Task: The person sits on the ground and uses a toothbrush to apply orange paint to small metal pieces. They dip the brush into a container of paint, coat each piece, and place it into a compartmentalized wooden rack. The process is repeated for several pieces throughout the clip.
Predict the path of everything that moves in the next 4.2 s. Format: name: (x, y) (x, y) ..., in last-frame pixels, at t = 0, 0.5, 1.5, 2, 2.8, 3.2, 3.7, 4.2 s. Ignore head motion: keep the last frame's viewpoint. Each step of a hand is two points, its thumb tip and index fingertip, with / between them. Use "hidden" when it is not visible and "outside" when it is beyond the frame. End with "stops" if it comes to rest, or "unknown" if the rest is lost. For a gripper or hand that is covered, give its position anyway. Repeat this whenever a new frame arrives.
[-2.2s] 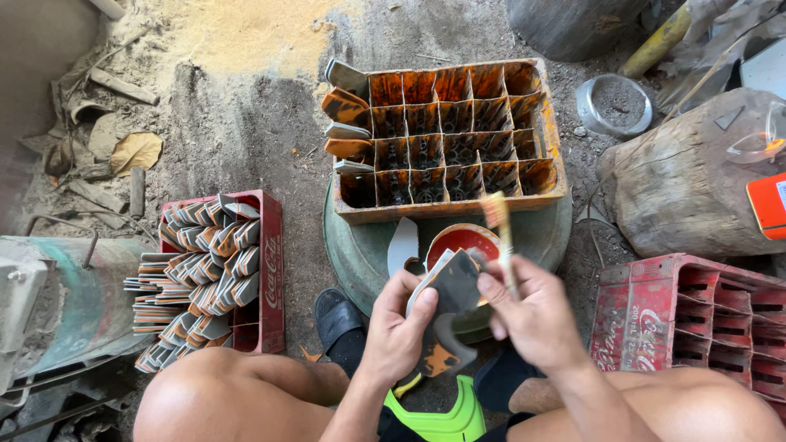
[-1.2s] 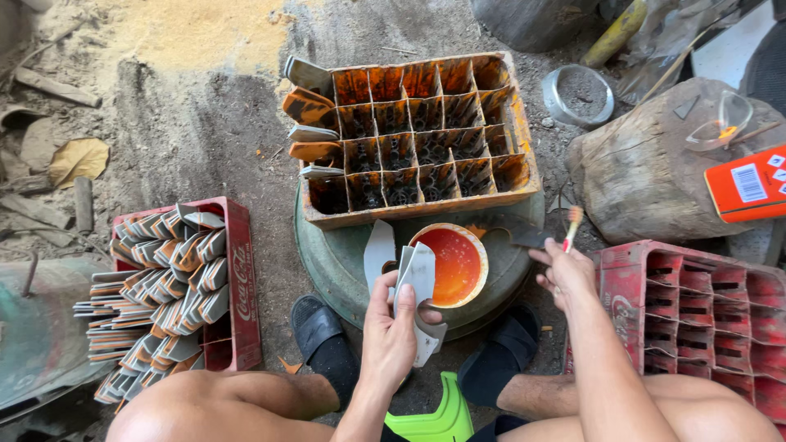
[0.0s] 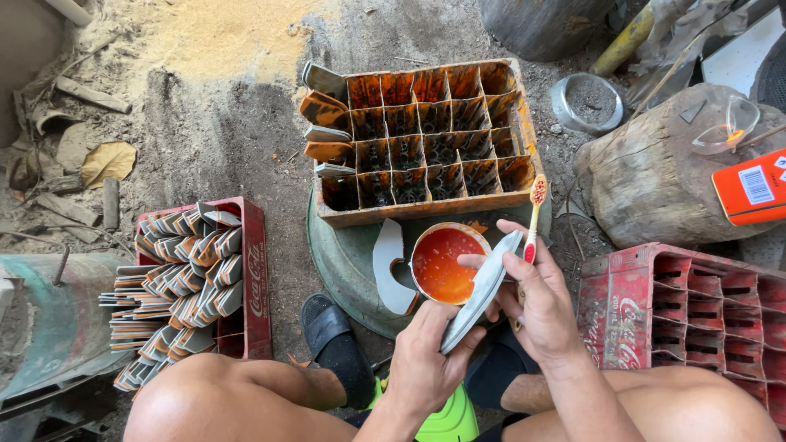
red and white toothbrush: (532, 236) (541, 232) (466, 285) (448, 297) (460, 283) (556, 247) (474, 263) (420, 287)
bunch of gray curved metal blades: (483, 290) (482, 289) (332, 263) (339, 262) (353, 250) (409, 271) (402, 254) (405, 252)
left hand: (480, 335)/(464, 311) (469, 324)/(454, 305) (304, 303)/(330, 323) (281, 294)/(339, 309) (324, 287)/(363, 303) (390, 326)/(378, 292) (387, 290)/(410, 306) (391, 291)/(412, 305)
right hand: (514, 254)/(501, 222) (517, 249)/(506, 230) (479, 297)/(474, 285) (462, 314)/(455, 295) (483, 300)/(465, 292) (581, 282)/(559, 252) (490, 298)/(486, 261) (449, 309)/(432, 273)

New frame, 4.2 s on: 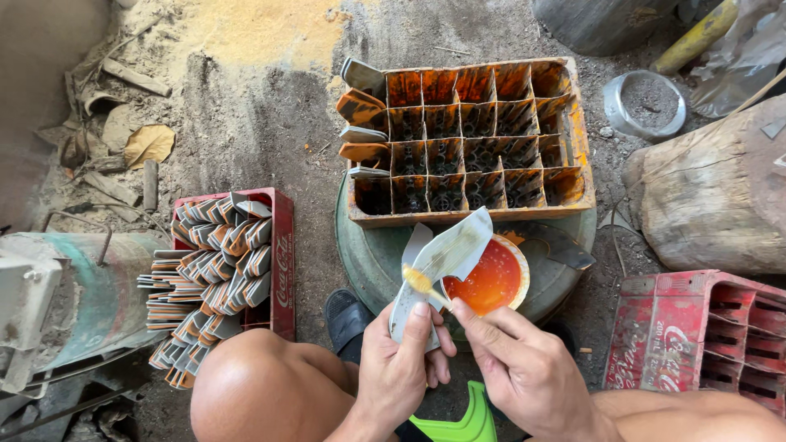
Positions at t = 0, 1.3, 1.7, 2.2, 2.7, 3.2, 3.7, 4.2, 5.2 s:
red and white toothbrush: (450, 306) (493, 313) (446, 332) (475, 285) (467, 303) (498, 253) (542, 236) (591, 272) (581, 240)
bunch of gray curved metal blades: (436, 265) (418, 265) (434, 275) (432, 281) (428, 274) (411, 265) (418, 267) (452, 293) (474, 289)
left hand: (418, 306)/(439, 321) (398, 307)/(424, 320) (357, 321)/(435, 329) (362, 320)/(436, 328) (358, 316)/(432, 324) (360, 302)/(422, 312) (370, 318)/(422, 321) (428, 363)/(409, 311) (440, 352)/(436, 304)
right hand: (480, 332)/(464, 293) (525, 338)/(503, 304) (484, 359)/(456, 326) (504, 327)/(481, 289) (488, 325)/(473, 284) (505, 303)/(502, 257) (549, 270)/(555, 231) (624, 304)/(611, 259) (608, 279)/(596, 241)

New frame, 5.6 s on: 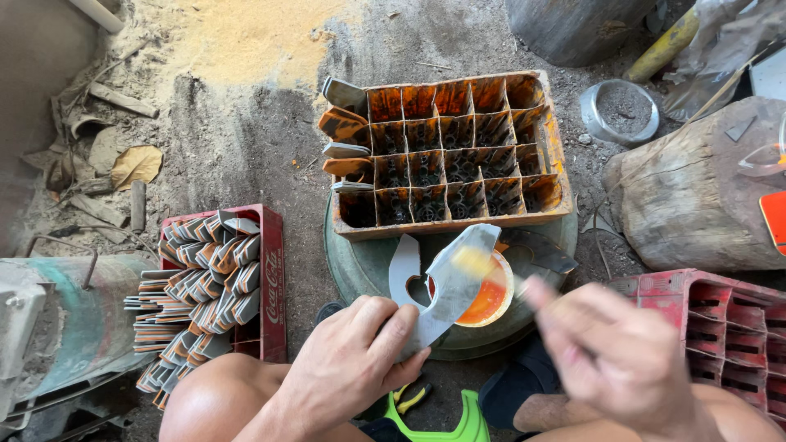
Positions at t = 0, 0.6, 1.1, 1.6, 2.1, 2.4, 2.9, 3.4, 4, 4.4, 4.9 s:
red and white toothbrush: (516, 286) (467, 306) (515, 274) (483, 314) (493, 306) (476, 326) (492, 288) (464, 328) (441, 356) (496, 384) (517, 305)
bunch of gray curved metal blades: (445, 298) (438, 294) (438, 297) (428, 289) (425, 293) (429, 298) (429, 302) (416, 288) (424, 292) (450, 352) (453, 314)
left hand: (418, 357)/(411, 312) (416, 354)/(407, 307) (412, 359)/(402, 312) (409, 356)/(392, 307) (403, 353)/(390, 312) (407, 362)/(394, 320) (407, 360)/(392, 318) (418, 342)/(383, 303) (375, 338)/(369, 274) (402, 373)/(423, 291) (483, 417)/(443, 299)
right hand: (538, 324)/(515, 288) (502, 338)/(479, 304) (542, 296)/(533, 254) (527, 347)/(497, 313) (520, 344)/(486, 308) (515, 349)/(482, 318) (528, 324)/(503, 290) (508, 362)/(478, 325) (489, 377)/(451, 336) (498, 388)/(517, 373) (467, 357)/(491, 358)

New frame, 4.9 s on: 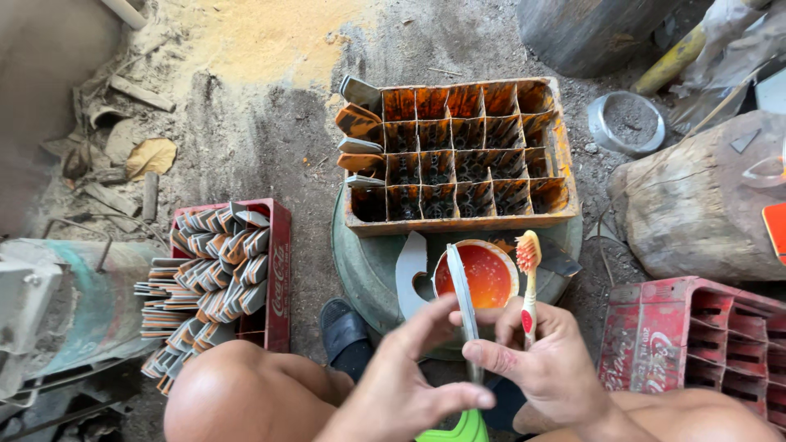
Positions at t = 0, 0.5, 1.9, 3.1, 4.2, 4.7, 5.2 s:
red and white toothbrush: (529, 301) (491, 292) (500, 304) (504, 319) (495, 306) (506, 305) (531, 274)
bunch of gray curved metal blades: (465, 307) (368, 281) (445, 351) (437, 340) (436, 293) (444, 298) (447, 309)
left hand: (492, 406)/(457, 290) (392, 323)/(385, 284) (432, 389)/(466, 354) (436, 409)/(462, 358) (388, 336)/(415, 286) (389, 335)/(421, 291) (388, 343)/(422, 299)
right hand: (477, 349)/(501, 351) (500, 310)/(497, 289) (520, 330)/(507, 299) (520, 343)/(515, 312) (508, 332)/(501, 305) (521, 324)/(516, 297) (549, 298)/(546, 270)

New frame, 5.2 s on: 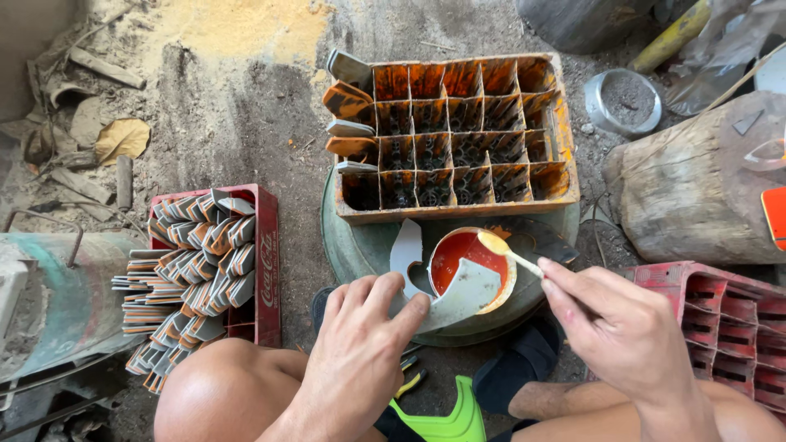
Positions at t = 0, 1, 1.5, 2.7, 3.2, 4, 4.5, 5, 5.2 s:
red and white toothbrush: (534, 268) (495, 318) (545, 256) (508, 293) (561, 253) (610, 264) (594, 243) (617, 248) (616, 249)
bunch of gray curved metal blades: (447, 306) (440, 298) (437, 295) (444, 296) (429, 282) (521, 344) (358, 249) (348, 189) (354, 182)
left hand: (387, 343)/(422, 297) (380, 342)/(416, 293) (385, 337)/(417, 288) (384, 336)/(417, 288) (382, 329)/(404, 279) (445, 395)/(448, 298) (305, 291)/(308, 236) (313, 198)/(291, 160) (326, 186)/(300, 149)
right hand: (553, 292)/(550, 264) (517, 330)/(506, 303) (557, 280)/(556, 254) (525, 307)/(522, 280) (566, 269)/(573, 245) (615, 307)/(558, 261) (610, 260)/(553, 229) (621, 262)/(576, 233) (615, 270)/(575, 235)

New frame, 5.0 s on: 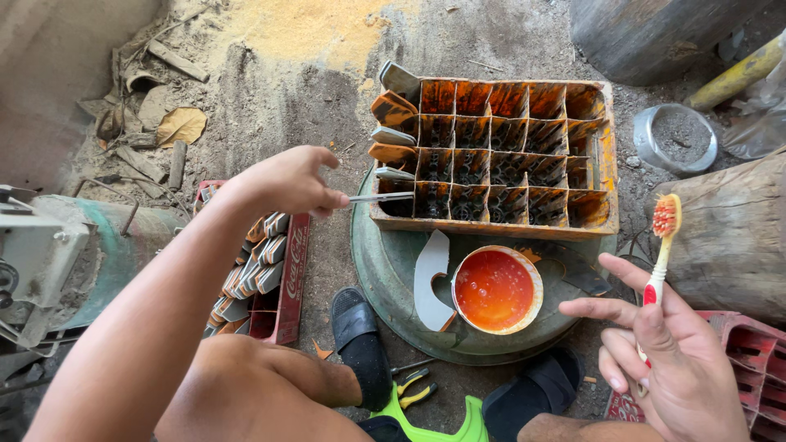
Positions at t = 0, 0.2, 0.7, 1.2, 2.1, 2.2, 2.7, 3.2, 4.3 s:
red and white toothbrush: (655, 282) (653, 284) (651, 294) (640, 295) (647, 301) (645, 302) (642, 302) (638, 300) (633, 301)
bunch of gray curved metal blades: (381, 196) (386, 190) (391, 184) (397, 189) (391, 189) (390, 188) (391, 187) (392, 180) (403, 182)
left hand: (347, 202)/(329, 164) (360, 192)/(338, 154) (381, 183)/(344, 174) (399, 182)/(356, 158) (385, 210)/(358, 192) (378, 195)/(358, 190) (376, 190)/(359, 182) (389, 178)/(362, 169) (403, 162)/(364, 130)
right hand: (657, 298)/(610, 262) (650, 305)/(610, 264) (636, 322)/(608, 275) (622, 322)/(600, 278) (627, 331)/(602, 281) (628, 331)/(602, 284) (623, 331)/(599, 283) (616, 331)/(596, 283) (611, 333)/(592, 285)

